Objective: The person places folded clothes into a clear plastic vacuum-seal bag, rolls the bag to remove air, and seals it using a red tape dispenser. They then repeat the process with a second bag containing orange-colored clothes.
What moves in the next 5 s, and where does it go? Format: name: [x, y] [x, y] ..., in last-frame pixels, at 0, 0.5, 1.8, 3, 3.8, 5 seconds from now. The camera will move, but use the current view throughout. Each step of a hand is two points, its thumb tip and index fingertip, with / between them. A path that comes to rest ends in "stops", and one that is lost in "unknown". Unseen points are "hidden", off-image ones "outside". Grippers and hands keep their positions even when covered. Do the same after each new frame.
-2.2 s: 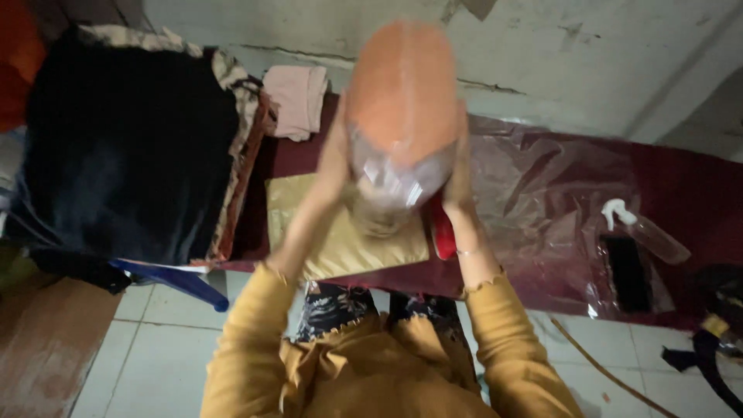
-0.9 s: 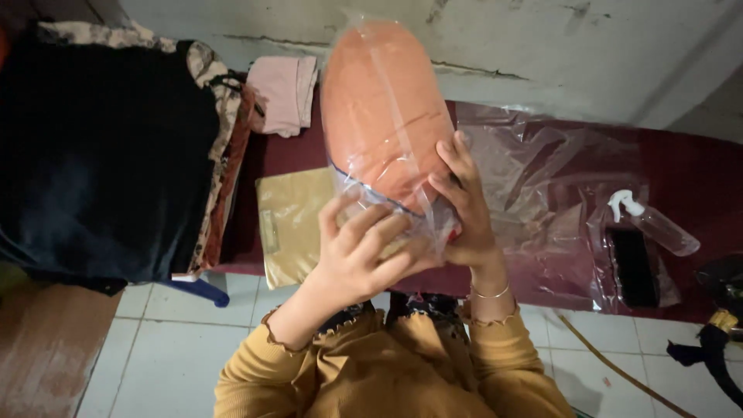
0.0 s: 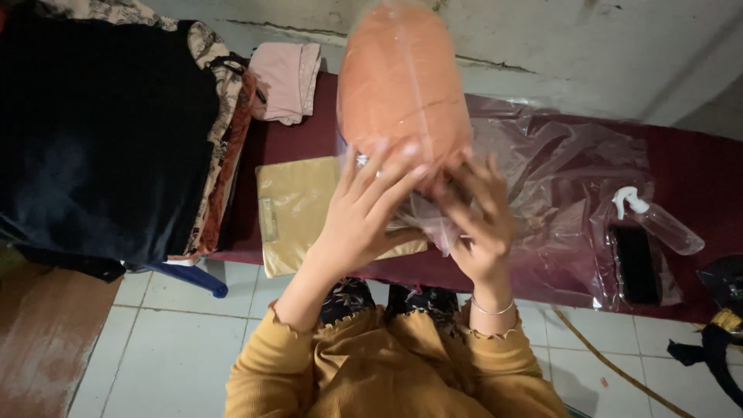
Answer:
left hand: [423, 239]/[418, 171] [419, 220]/[443, 194] [431, 234]/[418, 241] [416, 222]/[407, 224] [399, 208]/[410, 184] [408, 214]/[418, 195]
right hand: [431, 215]/[438, 183] [427, 238]/[432, 238] [408, 234]/[411, 214] [419, 211]/[422, 192] [425, 203]/[421, 188] [435, 199]/[443, 194]

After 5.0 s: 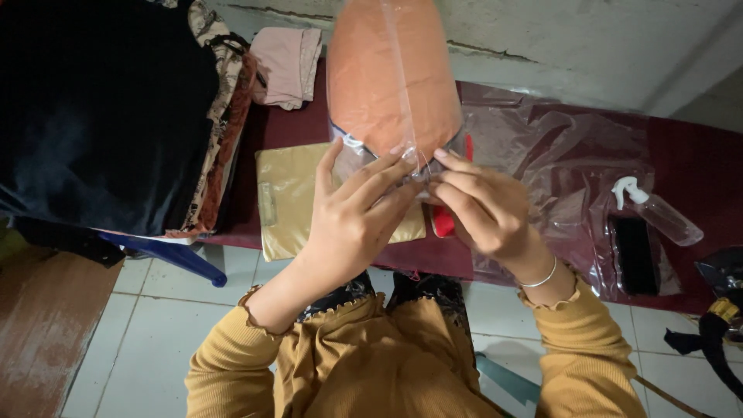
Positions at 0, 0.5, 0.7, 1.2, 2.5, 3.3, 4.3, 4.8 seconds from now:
clear plastic bag of folded clothes with orange top: [394, 99] [394, 99] [395, 100] [396, 101] [393, 101] [393, 114] [396, 113] [401, 114]
left hand: [404, 204]/[415, 185] [404, 209]/[412, 185] [400, 208]/[414, 188] [416, 212]/[417, 198] [400, 224]/[404, 187] [405, 226]/[414, 205] [406, 229]/[419, 206] [413, 230]/[414, 216]
right hand: [432, 189]/[440, 184] [425, 201]/[429, 192] [430, 206]/[426, 198] [432, 193]/[434, 177] [437, 208]/[433, 195] [443, 207]/[453, 187] [456, 240]/[500, 213] [435, 203]/[526, 175]

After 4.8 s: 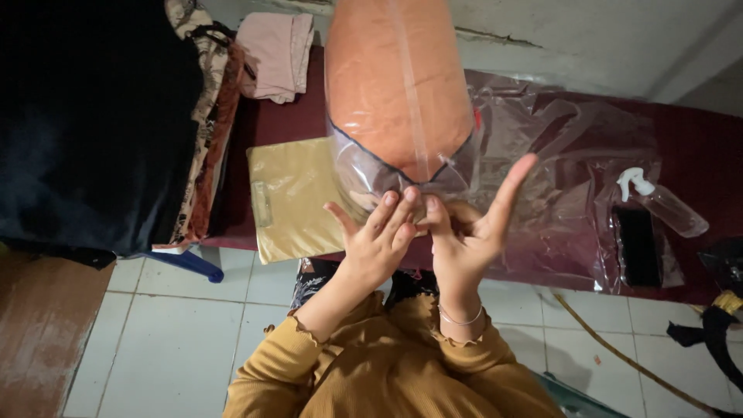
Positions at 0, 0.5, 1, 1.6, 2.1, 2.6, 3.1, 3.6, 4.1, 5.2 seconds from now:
clear plastic bag of folded clothes with orange top: [398, 102] [390, 105] [380, 111] [380, 111] [380, 111] [380, 111] [376, 95] [390, 97] [388, 102] [387, 86]
red tape dispenser: [476, 122] [476, 122] [476, 122] [469, 166] [462, 168] [459, 182] stops
strip of clear tape: hidden hidden hidden [463, 243] [447, 254] [421, 238] [401, 188] hidden hidden hidden
left hand: [412, 224]/[413, 211] [401, 224]/[427, 215] [431, 235]/[433, 243] [444, 215]/[456, 232] [448, 237]/[442, 236] [399, 229]/[389, 201] [386, 182]/[361, 157] [401, 180]/[380, 158] [368, 167]/[352, 132] [270, 110]/[299, 99]
right hand: [435, 198]/[532, 168] [442, 204]/[489, 189] [454, 213]/[461, 202] [469, 275]/[462, 279] [455, 274]/[449, 276] [445, 228]/[512, 186] [423, 178]/[504, 160] [417, 201]/[468, 117] [457, 179]/[456, 122] [426, 186]/[454, 166]

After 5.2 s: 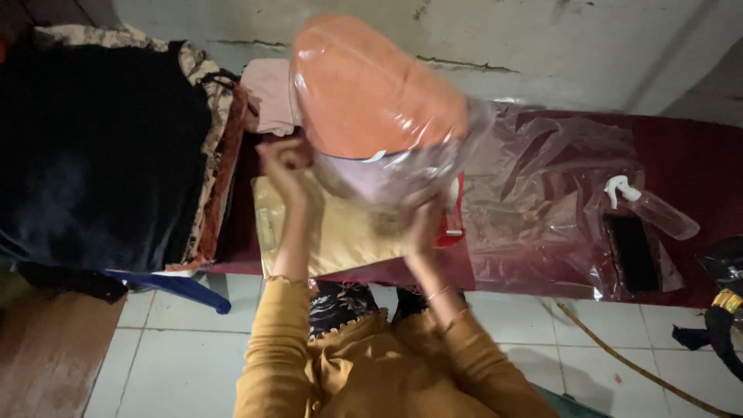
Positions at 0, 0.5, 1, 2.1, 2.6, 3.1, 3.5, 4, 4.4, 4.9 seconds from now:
clear plastic bag of folded clothes with orange top: [381, 114] [342, 149] [392, 144] [406, 155] [395, 128] [391, 124] [393, 122] [393, 122] [398, 134] [401, 128]
left hand: [273, 141]/[299, 130] [268, 159]/[284, 138] [378, 239]/[333, 159] [439, 248]/[455, 232] [457, 238]/[461, 218] [408, 208]/[429, 155] [415, 208]/[440, 180] [418, 205]/[435, 191] [410, 235]/[434, 206] [417, 232]/[422, 202]
right hand: [422, 203]/[448, 183] [441, 180]/[446, 164] [394, 218]/[423, 175] [444, 246]/[491, 213] [384, 217]/[457, 171] [374, 204]/[456, 163] [381, 206]/[465, 185] [412, 228]/[457, 228] [409, 260]/[417, 260] [413, 242]/[409, 238]

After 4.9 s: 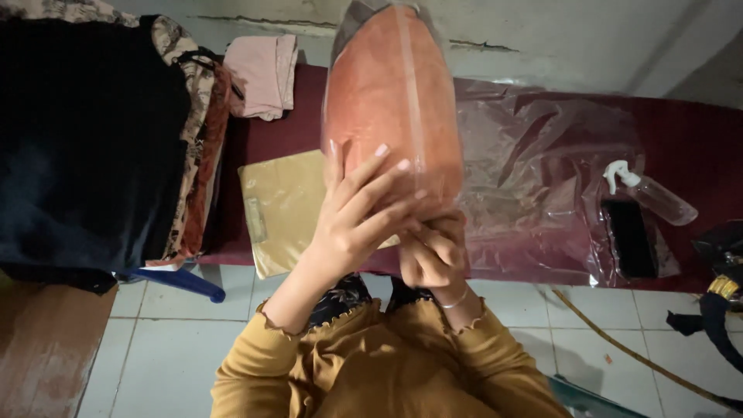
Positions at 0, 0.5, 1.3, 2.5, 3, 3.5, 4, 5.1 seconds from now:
left hand: [409, 228]/[414, 197] [394, 229]/[403, 219] [383, 221]/[398, 202] [392, 226]/[407, 208] [392, 239]/[392, 229] [408, 227]/[401, 206] [395, 226]/[402, 199] [385, 238]/[410, 211]
right hand: [405, 237]/[401, 233] [404, 239]/[420, 209] [411, 202]/[412, 196] [412, 226]/[419, 232] [412, 223]/[417, 238] [418, 213]/[414, 190] [416, 224]/[418, 190] [419, 212]/[414, 188]

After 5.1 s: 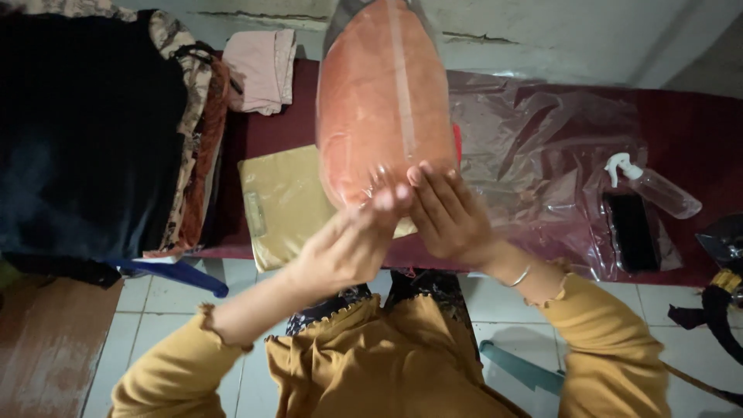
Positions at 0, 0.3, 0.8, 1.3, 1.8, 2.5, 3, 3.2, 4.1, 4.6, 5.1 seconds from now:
clear plastic bag of folded clothes with orange top: [385, 110] [381, 112] [380, 118] [388, 122] [392, 126] [388, 124] [394, 128] [391, 129] [368, 130] [391, 134] [388, 139]
red tape dispenser: [456, 151] [456, 151] [456, 151] [456, 151] hidden hidden hidden hidden [445, 177] [439, 212] [448, 201]
left hand: [381, 236]/[405, 208] [393, 232]/[396, 203] [408, 233]/[401, 216] [411, 235]/[409, 223] [413, 234]/[412, 220] [405, 237]/[407, 217] [409, 242]/[401, 242] [406, 238]/[416, 232] [406, 246]/[329, 230] [411, 214]/[330, 193] [411, 235]/[334, 212]
right hand: [415, 209]/[409, 186] [443, 222]/[469, 200] [434, 208]/[448, 186] [452, 210]/[465, 179] [457, 218]/[460, 204] [425, 218]/[507, 175] [427, 216]/[499, 179] [425, 217]/[492, 180] [433, 213]/[457, 199] [453, 214]/[448, 207] [461, 245]/[460, 248]

